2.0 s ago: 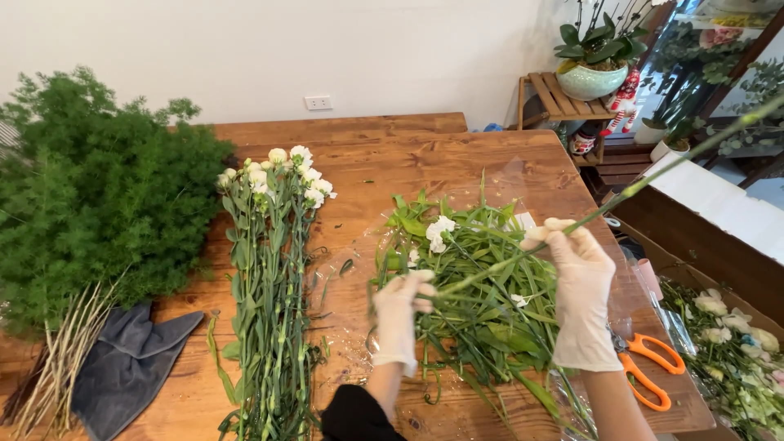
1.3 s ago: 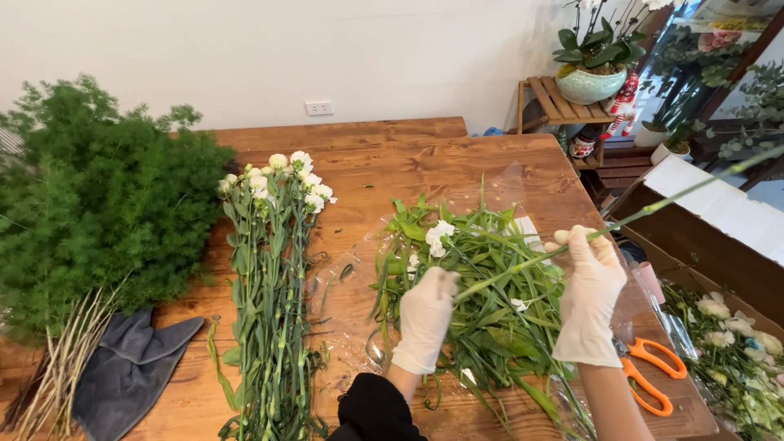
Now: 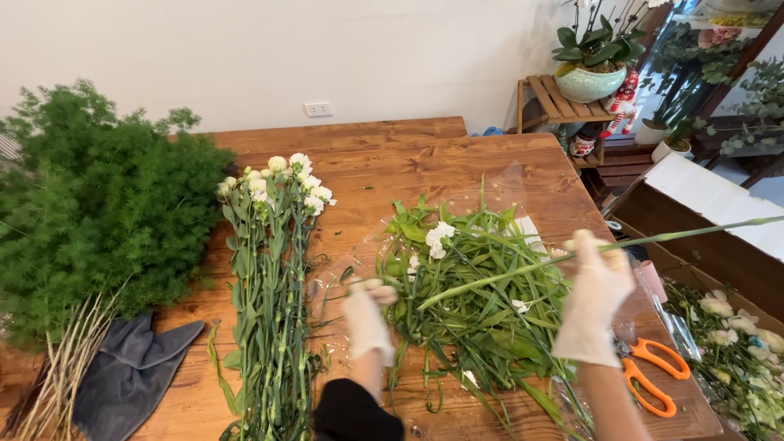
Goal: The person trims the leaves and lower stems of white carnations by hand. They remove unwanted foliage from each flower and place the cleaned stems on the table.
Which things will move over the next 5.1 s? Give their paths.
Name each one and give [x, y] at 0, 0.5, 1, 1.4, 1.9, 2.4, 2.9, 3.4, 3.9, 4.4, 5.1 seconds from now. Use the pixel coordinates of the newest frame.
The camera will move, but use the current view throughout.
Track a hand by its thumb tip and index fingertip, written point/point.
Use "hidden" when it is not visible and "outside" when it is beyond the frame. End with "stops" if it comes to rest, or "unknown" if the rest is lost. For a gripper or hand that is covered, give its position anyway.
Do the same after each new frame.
white carnation stem: [619, 245] [617, 239] [499, 285] [509, 293] stops
white carnation stem: hidden hidden [301, 304] [304, 304] [462, 168] [461, 154] [453, 159] [440, 157] [425, 156] [425, 148] [419, 143]
left hand: [358, 277]/[383, 284] [337, 320]/[344, 302] [308, 331]/[298, 325] [313, 312]/[310, 305] [395, 307]/[401, 284] [415, 216]/[409, 180] [432, 165]/[435, 175] [454, 145]/[437, 88] [440, 145]/[434, 142] [406, 17]/outside outside
right hand: [579, 229]/[587, 236] [593, 263]/[593, 259] [562, 356]/[556, 353] [545, 332]/[561, 325] [442, 171]/[427, 158] [439, 184]/[441, 169] [436, 187]/[436, 178] [415, 186]/[414, 177] [418, 188]/[417, 181] [423, 192]/[405, 207] [414, 194]/[412, 184]

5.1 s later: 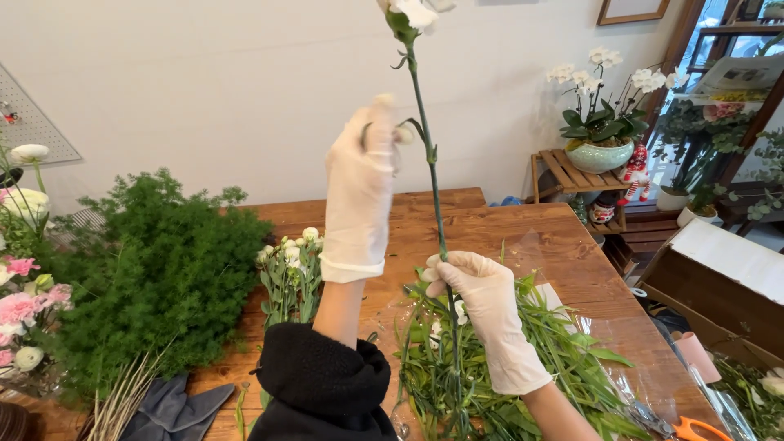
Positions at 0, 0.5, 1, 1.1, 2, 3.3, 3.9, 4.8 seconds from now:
white carnation stem: [439, 220] [446, 223] [508, 238] [504, 244] [511, 258] [545, 269] [562, 284] [601, 292]
left hand: [398, 101]/[411, 126] [457, 146]/[443, 165] [473, 326]/[474, 300] [499, 319]/[486, 307] [465, 305]/[462, 306] [479, 371]/[474, 360] [456, 370]/[440, 340] [422, 352]/[424, 347]
right hand: [435, 265]/[433, 256] [442, 262]/[440, 253] [488, 256]/[483, 250] [480, 273]/[478, 261] [475, 286]/[483, 270] [503, 288]/[507, 279] [523, 291]/[526, 288] [587, 280]/[588, 282]

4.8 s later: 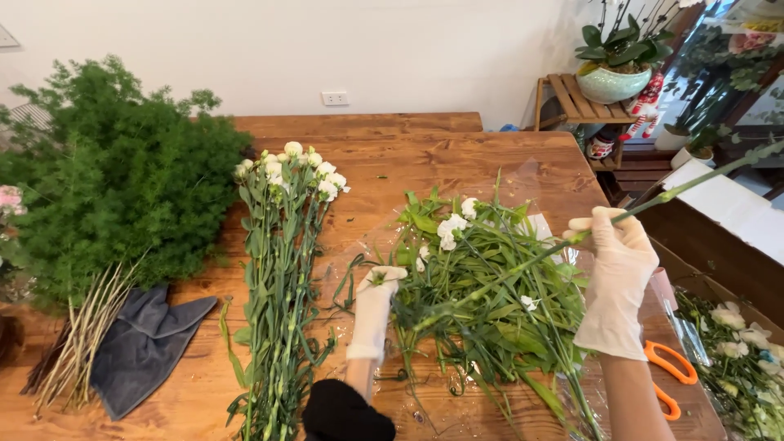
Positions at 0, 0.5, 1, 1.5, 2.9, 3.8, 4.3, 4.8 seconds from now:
white carnation stem: [606, 222] [617, 231] [619, 229] [633, 232] [636, 239] [501, 274] stops
left hand: [409, 275]/[411, 270] [417, 272]/[422, 268] [431, 281]/[439, 293] [461, 332]/[479, 301] [430, 290]/[439, 287] [361, 177]/[363, 176] [233, 145]/[226, 153] [305, 294]/[305, 298]
right hand: [596, 208]/[596, 210] [621, 208]/[619, 211] [621, 210]/[618, 212] [636, 217]/[629, 220] [665, 213]/[663, 213] [428, 287]/[422, 282] [325, 407]/[322, 409] [371, 417]/[372, 426]

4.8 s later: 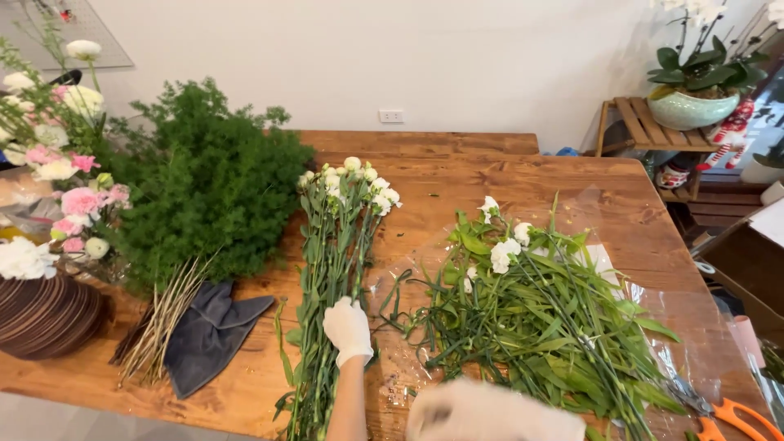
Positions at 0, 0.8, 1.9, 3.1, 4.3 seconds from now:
white carnation stem: [352, 298] [509, 221] [546, 218] [547, 202] [559, 188]
left hand: [353, 301]/[352, 305] [483, 310]/[484, 259] [537, 248]/[529, 241] [505, 210]/[509, 218] [556, 111]/[544, 53]
right hand: [417, 433]/outside [490, 261]/[495, 236] [525, 186]/[513, 191] [527, 163]/[521, 153] [518, 173]/[501, 180]

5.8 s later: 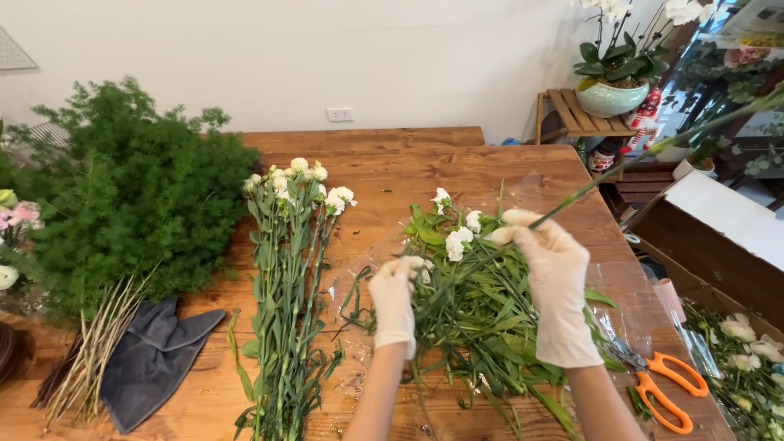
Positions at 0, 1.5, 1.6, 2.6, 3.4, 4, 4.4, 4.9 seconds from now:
white carnation stem: [557, 211] [567, 218] [584, 221] [585, 215] [613, 232] [617, 234] [615, 229] [626, 232]
left hand: [412, 256]/[417, 261] [421, 249]/[431, 259] [432, 269]/[426, 259] [469, 284]/[472, 298] [418, 275]/[424, 271] [490, 287]/[464, 256] [486, 294]/[457, 263] [402, 259]/[408, 256]
right hand: [510, 225]/[508, 213] [511, 241]/[510, 227] [538, 230]/[540, 218] [539, 229]/[539, 221] [601, 225]/[606, 223] [594, 230]/[612, 236] [580, 225]/[598, 224] [614, 224]/[622, 219]

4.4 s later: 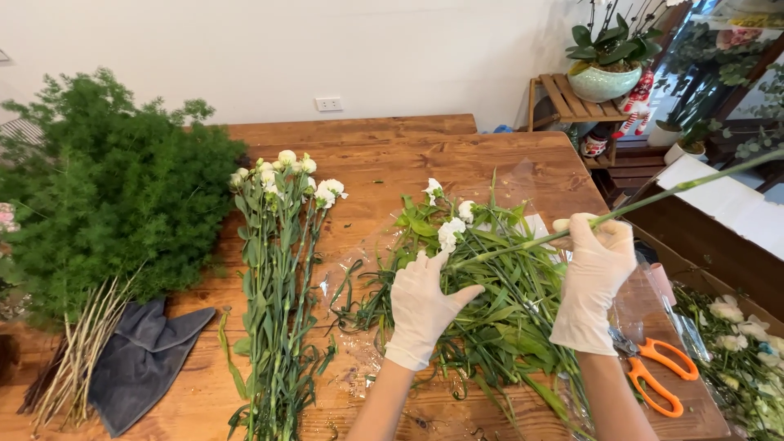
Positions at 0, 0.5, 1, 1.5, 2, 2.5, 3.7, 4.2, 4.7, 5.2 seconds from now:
white carnation stem: [606, 218] [617, 222] [600, 233] [648, 266] [537, 286] [539, 288] [539, 288] [539, 288] [539, 288] hidden
white carnation stem: [303, 282] [303, 282] [303, 282] [303, 282] [316, 289] [455, 203] [482, 211] [575, 187] [576, 203] [582, 203]
left hand: [478, 286]/[447, 256] [391, 252]/[397, 249] [440, 270]/[449, 274] [325, 312]/[318, 294] [315, 305]/[320, 306] [433, 277]/[432, 269] [473, 285]/[453, 267] [475, 311]/[453, 241] [432, 244]/[430, 250] [462, 260]/[456, 246]
right hand: [571, 214]/[590, 213] [606, 212]/[613, 207] [580, 227]/[587, 226] [628, 268]/[626, 256] [562, 347]/[564, 327] [461, 198]/[456, 183] [470, 223]/[473, 215] [553, 186]/[547, 182] [515, 204]/[504, 196] [503, 223]/[497, 206]

